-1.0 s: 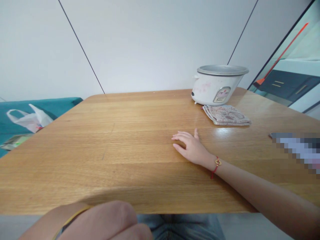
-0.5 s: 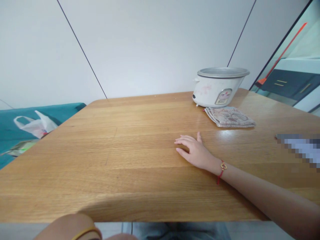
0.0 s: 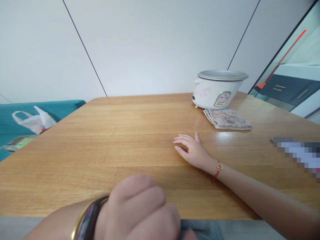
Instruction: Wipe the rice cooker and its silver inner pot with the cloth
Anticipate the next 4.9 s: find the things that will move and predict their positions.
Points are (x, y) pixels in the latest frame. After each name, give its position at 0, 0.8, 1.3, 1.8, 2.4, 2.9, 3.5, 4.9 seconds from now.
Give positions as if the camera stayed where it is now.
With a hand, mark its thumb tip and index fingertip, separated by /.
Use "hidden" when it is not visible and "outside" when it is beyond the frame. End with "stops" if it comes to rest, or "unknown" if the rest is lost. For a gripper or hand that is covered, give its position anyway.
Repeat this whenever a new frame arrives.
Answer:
right hand: (177, 147)/(174, 145) (176, 151)/(185, 158) (174, 155)/(183, 161) (174, 155)/(183, 160) (174, 155)/(183, 161) (173, 157)/(182, 161) (173, 158)/(181, 161) (173, 161)/(165, 148)

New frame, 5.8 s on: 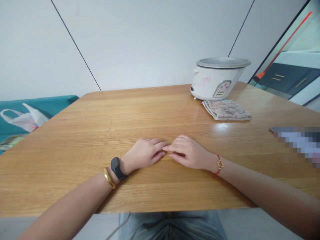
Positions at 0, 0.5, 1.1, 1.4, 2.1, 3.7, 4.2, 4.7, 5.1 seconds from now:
white rice cooker: (217, 83) (217, 83) (217, 83) (217, 83) (217, 83) hidden (180, 88) (125, 85) (101, 95)
silver inner pot: (223, 63) (223, 63) (223, 63) (223, 63) (223, 63) hidden (182, 66) (122, 68) (96, 77)
left hand: (164, 153)/(166, 147) (166, 153)/(161, 153) (167, 154)/(161, 154) (166, 154)/(163, 153) (165, 153)/(160, 154) (156, 131)/(161, 129) (153, 72)/(160, 78) (101, 69)/(108, 71) (73, 77)/(83, 81)

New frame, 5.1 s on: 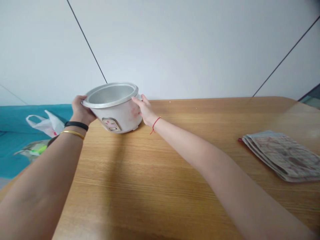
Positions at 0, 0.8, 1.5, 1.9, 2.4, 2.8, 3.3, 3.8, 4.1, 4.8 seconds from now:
patterned cloth: (282, 155) (288, 151) (120, 148) (110, 145) (106, 151) stops
left hand: (87, 94)/(98, 96) (144, 143)/(142, 132) (125, 161)/(112, 160) (120, 150)/(108, 151) (163, 186)/(164, 175) (164, 188)/(164, 184) (166, 186)/(162, 183) (167, 185)/(163, 184) (167, 186)/(164, 187) (168, 188)/(164, 190)
right hand: (131, 95)/(141, 93) (268, 161)/(262, 156) (261, 227)/(240, 200) (259, 226)/(240, 202) (245, 215)/(228, 192) (224, 190)/(218, 177) (219, 178)/(216, 170) (220, 181)/(216, 173) (220, 184)/(215, 175) (221, 185)/(216, 176)

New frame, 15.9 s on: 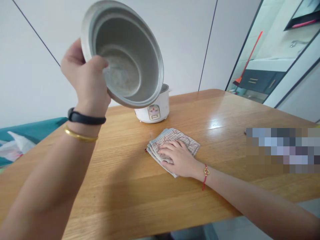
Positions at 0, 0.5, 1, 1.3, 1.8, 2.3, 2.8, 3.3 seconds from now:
silver inner pot: (123, 57) (118, 129) (125, 137) (127, 139) (136, 133) (140, 134) (144, 135) (137, 136)
patterned cloth: (173, 148) (174, 136) (151, 134) (136, 159) (158, 142) (160, 145) (157, 145) (157, 139)
left hand: (105, 67)/(103, 54) (100, 138)/(96, 126) (115, 144)/(110, 131) (115, 145)/(111, 132) (120, 132)/(113, 122) unknown
right hand: (162, 163)/(158, 155) (176, 137)/(173, 129) (146, 148)/(142, 141) (128, 178)/(130, 161) (159, 159)/(153, 153) (166, 160)/(155, 153) (154, 157)/(159, 152) (157, 152)/(159, 151)

